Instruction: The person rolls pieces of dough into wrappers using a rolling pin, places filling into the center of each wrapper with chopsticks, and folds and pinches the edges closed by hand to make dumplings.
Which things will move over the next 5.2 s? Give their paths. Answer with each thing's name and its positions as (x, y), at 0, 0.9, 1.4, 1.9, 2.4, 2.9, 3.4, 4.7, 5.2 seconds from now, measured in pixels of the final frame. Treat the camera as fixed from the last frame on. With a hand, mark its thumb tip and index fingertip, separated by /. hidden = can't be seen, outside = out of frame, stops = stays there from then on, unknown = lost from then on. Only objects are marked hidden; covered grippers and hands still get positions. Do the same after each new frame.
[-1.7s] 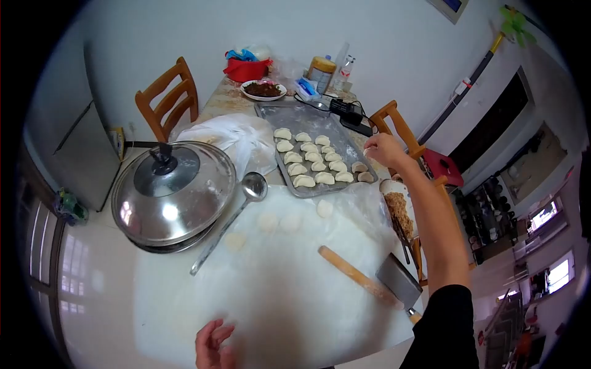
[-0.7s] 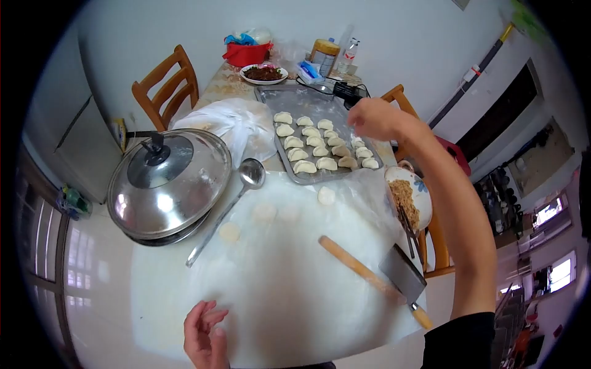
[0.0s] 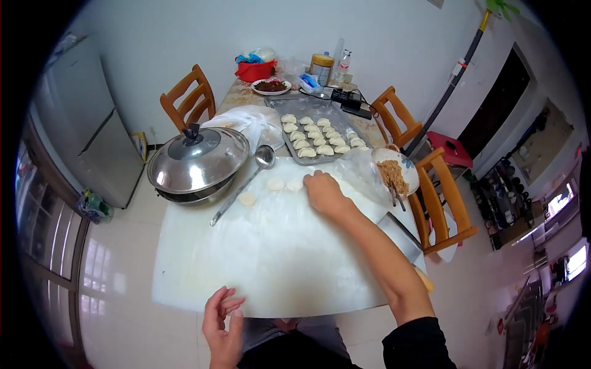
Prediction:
wooden rolling pin: hidden (355, 241) (385, 261) (379, 266) (379, 268) (324, 292) (310, 241) (311, 270) (307, 266)
round dough wrapper: (310, 181) (291, 236) (277, 274) (325, 232) (313, 240) (302, 248) (307, 250) (296, 256) (295, 253)
left hand: (235, 311)/(221, 288) (301, 249)/(293, 240) (287, 276)/(277, 267) (329, 253)/(328, 242) (333, 282)/(333, 254) (306, 250)/(310, 243) (307, 235)/(307, 233) (297, 255)/(290, 250) (292, 248)/(287, 251)
right hand: (313, 189)/(311, 184) (362, 252)/(363, 238) (387, 275)/(395, 261) (388, 278)/(394, 265) (386, 278)/(393, 264) (338, 298)/(333, 289) (327, 204)/(341, 186) (332, 256)/(340, 234) (322, 248)/(332, 225)

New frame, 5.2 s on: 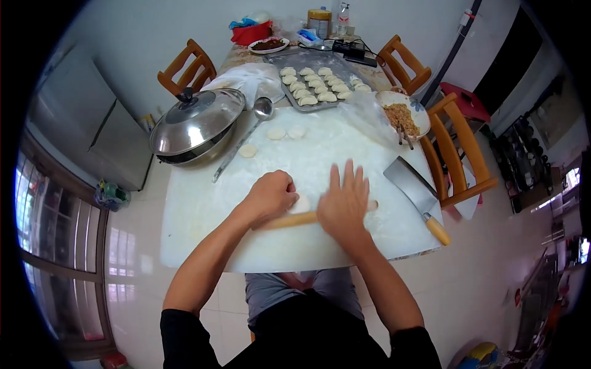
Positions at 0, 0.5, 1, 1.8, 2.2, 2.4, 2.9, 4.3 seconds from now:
wooden rolling pin: (314, 217) (313, 210) (311, 202) (319, 227) (320, 228) (311, 199) (312, 194) (315, 212)
left hand: (293, 196)/(288, 200) (288, 199)/(285, 198) (284, 195)/(279, 196) (293, 192)/(290, 190) (294, 193)/(291, 191) (293, 191)/(289, 189) (291, 188)/(289, 186) (280, 203)/(274, 201)
right hand: (326, 195)/(336, 170) (325, 184)/(335, 157) (324, 168)/(336, 145) (330, 219)/(338, 189) (330, 213)/(339, 185) (323, 167)/(335, 139) (327, 161)/(337, 134) (322, 186)/(331, 163)

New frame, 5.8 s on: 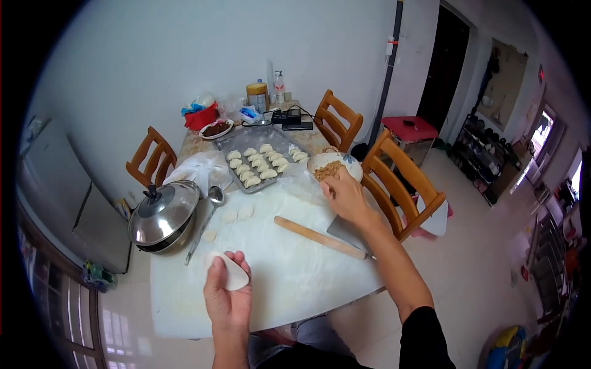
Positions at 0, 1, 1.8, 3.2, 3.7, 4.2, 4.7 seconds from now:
round dough wrapper: (231, 272) (289, 261) (289, 249) (297, 252) (295, 254) (297, 236) (303, 209)
left hand: (214, 259)/(220, 254) (289, 253)/(296, 253) (288, 241)/(294, 241) (298, 243)/(303, 244) (295, 244)/(301, 244) (295, 227)/(301, 227) (289, 192)/(304, 197)
right hand: (323, 189)/(329, 180) (364, 161)/(361, 168) (374, 154)/(367, 161) (375, 151)/(370, 160) (374, 153)/(368, 165) (376, 156)/(369, 165) (389, 159)/(383, 165)

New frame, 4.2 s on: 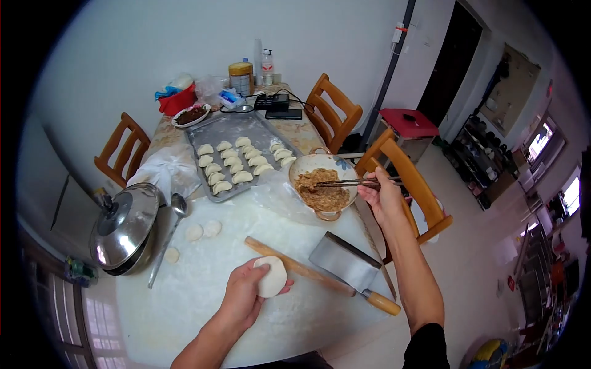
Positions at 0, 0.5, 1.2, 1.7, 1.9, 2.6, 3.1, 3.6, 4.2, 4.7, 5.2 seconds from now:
round dough wrapper: (270, 277) (279, 239) (250, 278) (217, 305) (207, 312) (200, 323) (200, 320) (196, 327) stops
pair of dark chopsticks: (357, 183) (361, 182) (315, 279) (258, 340) (228, 352) (207, 361) (200, 356) (210, 323) (198, 331) (200, 322) (223, 309)
portion of minced filling: (312, 187) (323, 182) (246, 279) (203, 314) (189, 321) (180, 334) (181, 332) (186, 331) (181, 334) (184, 333) (192, 325)
left hand: (267, 267)/(276, 263) (261, 217)/(282, 220) (216, 260)/(253, 256) (189, 291)/(214, 285) (182, 298)/(201, 294) (179, 308)/(192, 304) (180, 307)/(192, 304) (172, 308)/(194, 309) (171, 309)/(194, 309) (169, 310)/(194, 312) (171, 308)/(191, 306)
right hand: (379, 167)/(369, 177) (394, 172)/(387, 179) (342, 263)/(331, 269) (277, 343)/(276, 342) (238, 361)/(238, 354) outside/(225, 367) (200, 363)/(207, 354) (212, 310)/(215, 311) (191, 322)/(196, 317) (191, 301)/(196, 307) (225, 281)/(223, 291)

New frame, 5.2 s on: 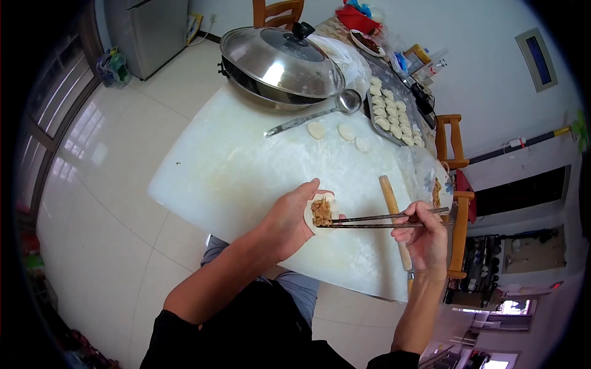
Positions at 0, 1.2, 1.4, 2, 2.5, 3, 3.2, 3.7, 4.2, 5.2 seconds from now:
round dough wrapper: (321, 213) (326, 213) (336, 218) (352, 230) (359, 233) (361, 245) (359, 246) (356, 250) stops
pair of dark chopsticks: (384, 220) (469, 221) (463, 211) (467, 222) (459, 225) (421, 255) (421, 257) (417, 254) (415, 253) (412, 251)
portion of minced filling: (321, 212) (327, 213) (338, 220) (353, 232) (361, 233) (363, 245) (362, 247) (357, 249) (355, 253) (351, 250)
left hand: (312, 180)/(333, 194) (315, 180)/(337, 193) (325, 186)/(347, 202) (344, 198)/(363, 214) (353, 199)/(371, 215) (361, 210)/(374, 229) (360, 212)/(374, 231) (358, 215)/(371, 234) (358, 220)/(370, 239) (358, 229)/(367, 234)
right hand: (423, 206)/(411, 210) (494, 237)/(487, 231) (468, 215)/(464, 213) (476, 223)/(470, 217) (478, 235)/(472, 230) (458, 241)/(446, 247) (457, 241)/(444, 248) (454, 240)/(440, 246) (453, 238)/(439, 245) (453, 243)/(438, 247)

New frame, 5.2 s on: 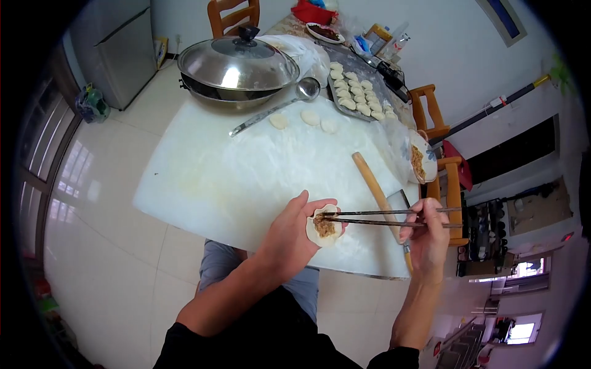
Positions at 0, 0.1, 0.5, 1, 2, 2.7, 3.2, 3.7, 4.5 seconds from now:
round dough wrapper: (324, 226) (323, 224) (321, 223) (322, 224) (351, 224) (341, 248) (342, 253) (339, 246) (344, 251)
pair of dark chopsticks: (391, 218) (385, 222) (384, 227) (395, 227) (422, 179) stops
portion of minced filling: (323, 225) (322, 224) (320, 220) (320, 221) (352, 221) (341, 245) (344, 252) (340, 243) (344, 249)
left hand: (322, 201)/(339, 208) (304, 193)/(337, 202) (299, 192)/(333, 199) (300, 193)/(335, 203) (329, 188)/(364, 201) (338, 267)/(350, 220) (348, 262)/(344, 220) (342, 253)/(339, 224) (342, 258)/(352, 239)
right hand: (433, 201)/(418, 208) (427, 206)/(412, 213) (424, 211)/(408, 220) (432, 206)/(417, 215) (426, 213)/(445, 190) (345, 260)/(353, 252) (341, 262)/(345, 241) (345, 257)/(353, 241) (351, 261)/(356, 254)

